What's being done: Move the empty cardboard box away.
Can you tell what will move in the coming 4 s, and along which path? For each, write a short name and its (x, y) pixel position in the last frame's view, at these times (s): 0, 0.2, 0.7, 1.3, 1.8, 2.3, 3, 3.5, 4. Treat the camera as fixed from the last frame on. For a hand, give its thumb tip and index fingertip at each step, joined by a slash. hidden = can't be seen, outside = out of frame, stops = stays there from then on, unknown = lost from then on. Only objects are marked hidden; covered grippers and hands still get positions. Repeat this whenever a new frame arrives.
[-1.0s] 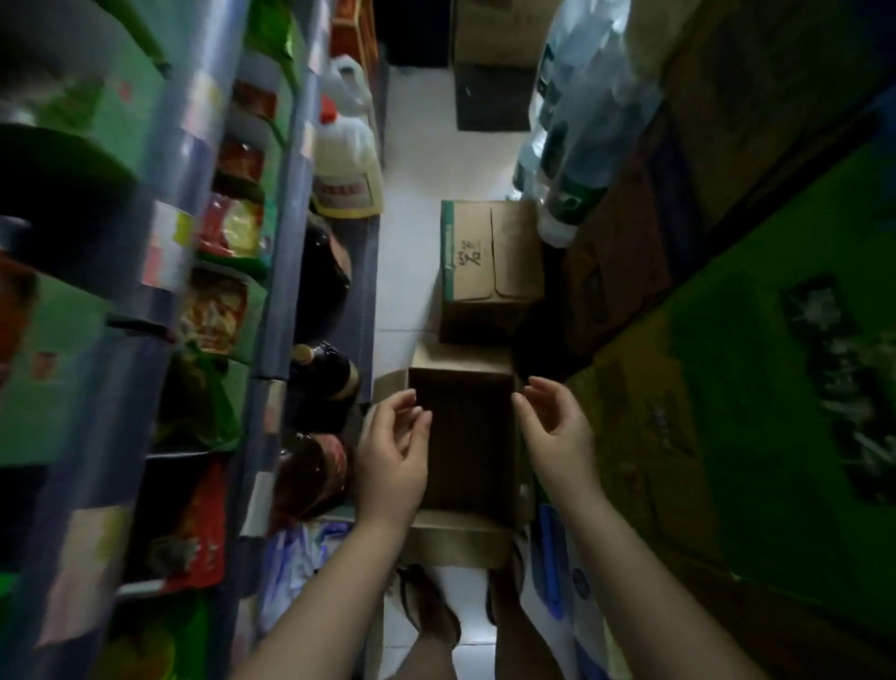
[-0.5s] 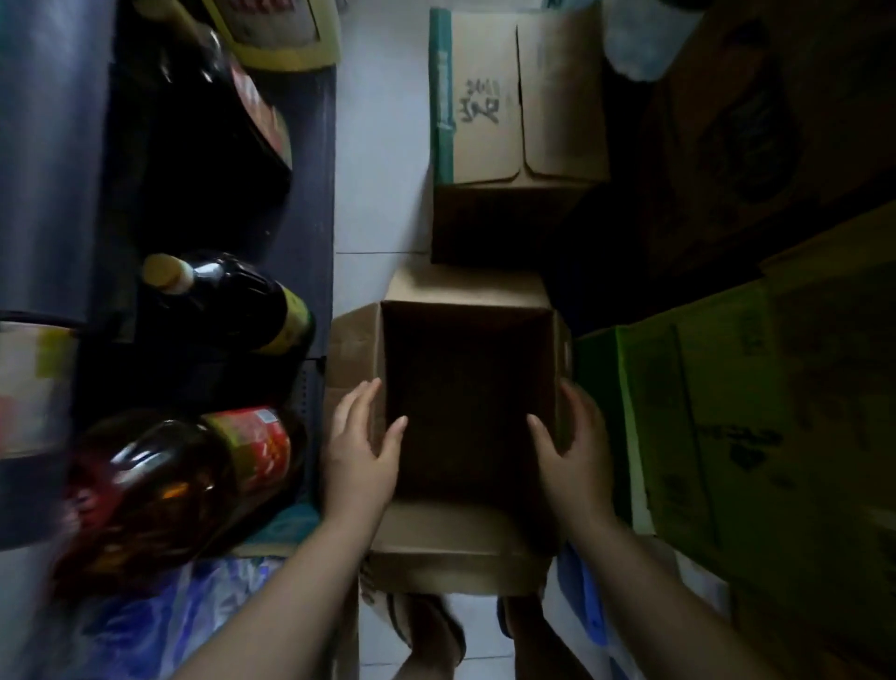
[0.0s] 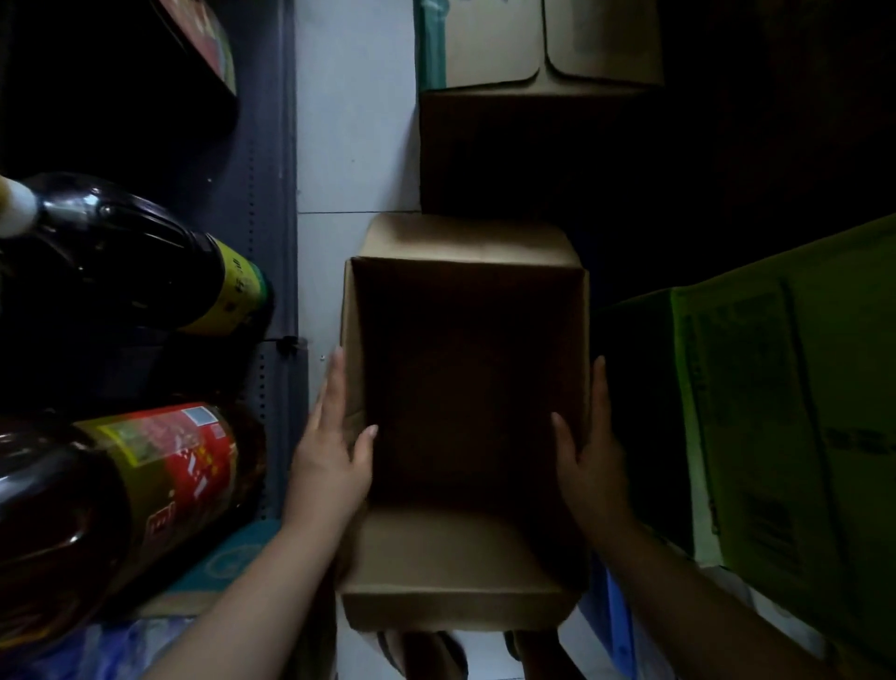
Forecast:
left hand: (377, 426)/(336, 344) (366, 430)/(328, 351) (334, 427)/(305, 337) unknown
right hand: (553, 414)/(602, 358) (556, 413)/(595, 353) (589, 396)/(620, 323) unknown

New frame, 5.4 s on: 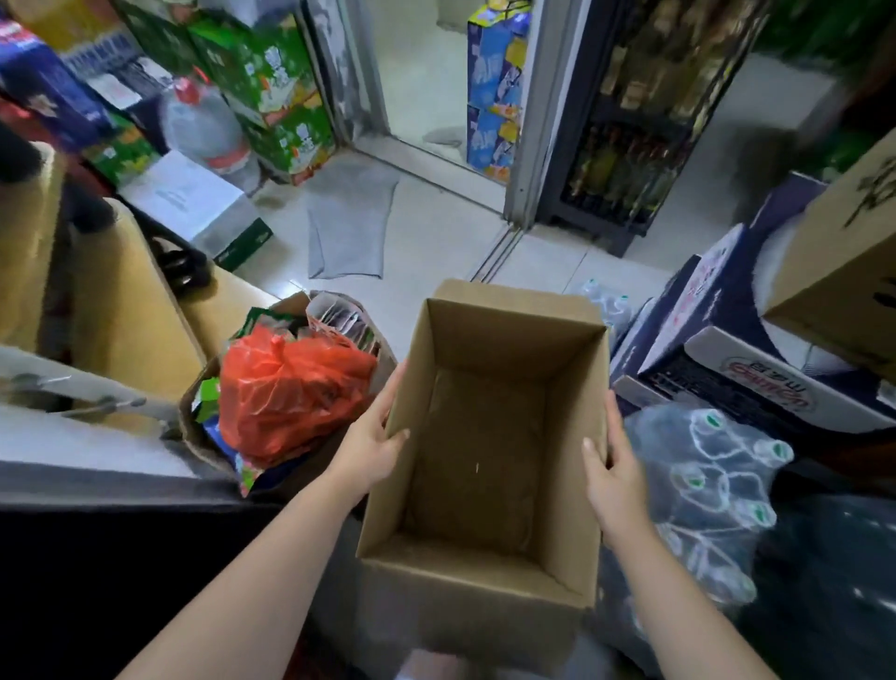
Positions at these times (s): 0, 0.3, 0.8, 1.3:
open empty brown cardboard box: (490, 457) (479, 435) (474, 441) (479, 448)
left hand: (406, 431)/(410, 358) (421, 406)/(429, 353) (433, 421)/(440, 385) (444, 433)/(447, 401)
right hand: (587, 437)/(612, 388) (557, 436)/(579, 403) (527, 448)/(542, 424) (520, 460)/(535, 438)

